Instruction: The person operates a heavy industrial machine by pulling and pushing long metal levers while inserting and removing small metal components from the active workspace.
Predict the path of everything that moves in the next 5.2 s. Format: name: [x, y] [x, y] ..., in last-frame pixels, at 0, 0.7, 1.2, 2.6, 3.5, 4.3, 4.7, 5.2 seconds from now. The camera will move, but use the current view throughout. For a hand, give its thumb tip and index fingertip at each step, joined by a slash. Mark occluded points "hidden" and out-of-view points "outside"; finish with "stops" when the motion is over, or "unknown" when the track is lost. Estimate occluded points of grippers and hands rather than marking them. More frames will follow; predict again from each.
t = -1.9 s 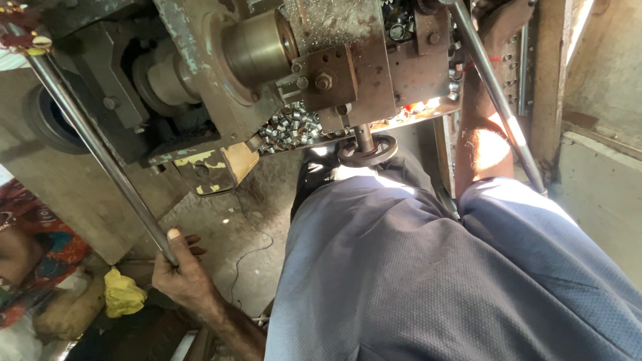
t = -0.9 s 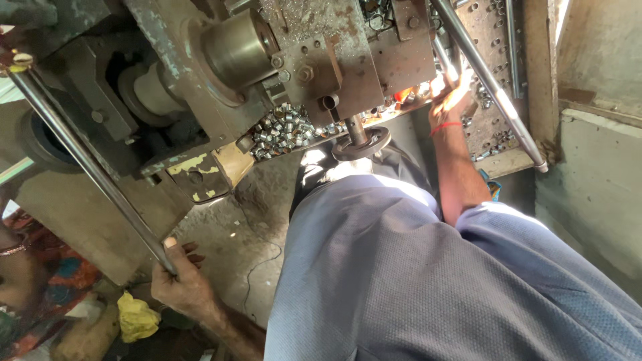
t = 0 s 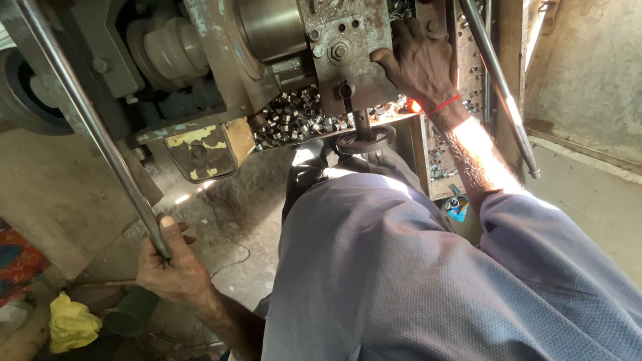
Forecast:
left hand: [166, 217]/[175, 223] [168, 216]/[172, 218] [166, 215]/[175, 222] [169, 216]/[174, 218] [168, 216]/[175, 219] [164, 216]/[175, 224] [165, 219]/[169, 217] [182, 218]/[184, 198]
right hand: [376, 55]/[398, 38] [398, 50]/[398, 37] [369, 37]/[404, 52] outside [381, 5]/outside [396, 23]/[395, 10] [437, 101]/[439, 111] [437, 73]/[451, 70]

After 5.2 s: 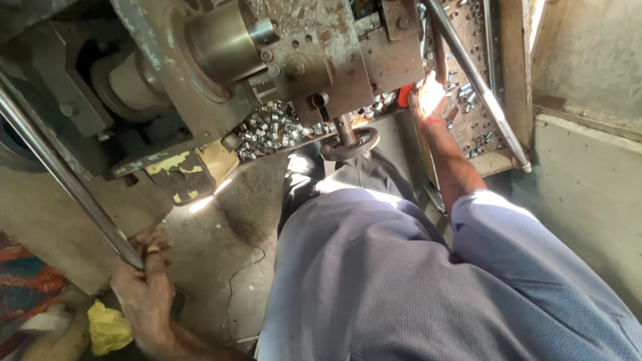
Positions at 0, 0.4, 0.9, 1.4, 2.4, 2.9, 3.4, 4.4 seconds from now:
long steel lever with garland: [58, 170] [55, 167] [58, 202] [74, 219] [87, 218] [85, 218] [91, 223] [81, 219]
short steel rod: hidden hidden [361, 184] [271, 141] [281, 127] [280, 124] stops
left hand: [151, 252]/[153, 232] [149, 256]/[144, 232] [126, 272]/[117, 253] [132, 279]/[126, 263] [146, 271]/[138, 269] [145, 273]/[136, 271] [149, 274]/[140, 270] [139, 272]/[131, 271]
right hand: [410, 73]/[426, 67] [408, 67]/[417, 67] [355, 187]/[359, 187] [278, 152]/[281, 147] [280, 126]/[289, 122] [297, 122]/[298, 111] [278, 122]/[275, 104] [265, 114]/[269, 108]

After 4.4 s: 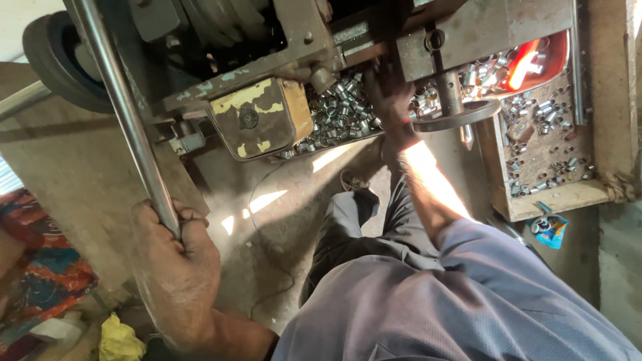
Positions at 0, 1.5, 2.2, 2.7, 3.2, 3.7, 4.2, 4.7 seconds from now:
long steel lever with garland: [125, 112] [115, 94] [109, 98] [101, 84] [92, 84] [78, 47] [104, 78] [89, 86]
short steel rod: [377, 66] hidden [384, 67] [380, 65] [362, 113] [509, 134] hidden hidden
left hand: [189, 220]/[179, 213] [180, 217]/[169, 213] [179, 216]/[169, 214] [173, 209]/[160, 206] [155, 211]/[150, 200] [159, 214]/[147, 197] [65, 270]/[118, 243] [3, 321]/[58, 290]
right hand: [362, 57]/[370, 48] [395, 69]/[403, 75] [389, 70]/[398, 78] [368, 71]/[371, 86] [376, 118]/[381, 149] [501, 177]/[519, 204] [571, 18]/[553, 43] [545, 55]/[557, 50]

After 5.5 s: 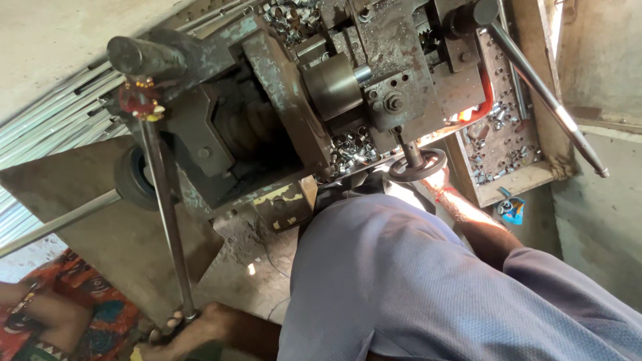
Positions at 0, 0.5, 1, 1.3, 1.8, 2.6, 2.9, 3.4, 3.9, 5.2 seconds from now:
left hand: [140, 352]/[153, 329] [130, 342]/[147, 328] [128, 344]/[147, 329] [130, 343]/[147, 331] [130, 340]/[152, 327] stops
right hand: [408, 168]/[407, 166] [381, 189]/[385, 192] [394, 180]/[388, 183] [438, 168]/[436, 170] [418, 171]/[409, 188] [456, 145]/[438, 176] [457, 141]/[440, 173] [449, 145]/[437, 175] [424, 168]/[415, 170] [442, 151]/[441, 158]

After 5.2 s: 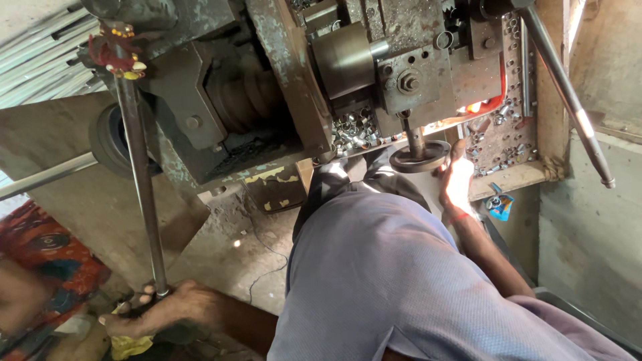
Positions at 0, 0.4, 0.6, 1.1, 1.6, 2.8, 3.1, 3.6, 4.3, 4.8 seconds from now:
right hand: [453, 146]/[449, 153] [467, 132]/[443, 163] [464, 137]/[444, 168] [435, 162]/[424, 160] [410, 164]/[400, 162] [471, 133]/[446, 162] [406, 163]/[401, 167] [405, 185]/[399, 182] [413, 159]/[418, 149] [467, 131]/[445, 162]

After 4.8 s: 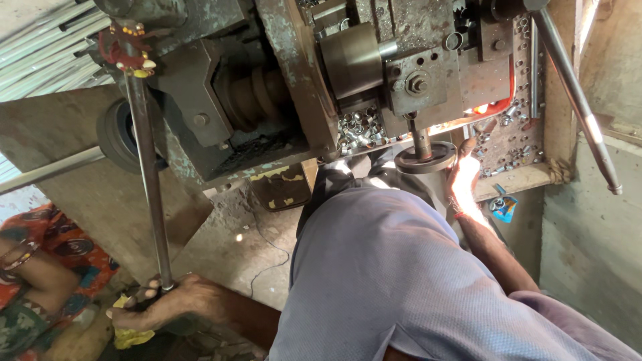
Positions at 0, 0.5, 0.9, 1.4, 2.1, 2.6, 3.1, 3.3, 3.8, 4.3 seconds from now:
left hand: [108, 312]/[133, 304] [107, 314]/[132, 304] [108, 314]/[134, 304] [112, 316]/[121, 303] [107, 312]/[135, 304] [109, 313]/[134, 303] [111, 313]/[136, 303] [134, 318]/[134, 302] [113, 321]/[128, 301] [107, 316]/[132, 305]
right hand: [474, 134]/[450, 164] [418, 162]/[412, 172] [428, 174]/[417, 177] [398, 173]/[400, 157] [477, 142]/[447, 167] [471, 143]/[448, 172] [426, 181]/[415, 179] [406, 166]/[408, 165] [423, 160]/[418, 158] [468, 137]/[449, 166]

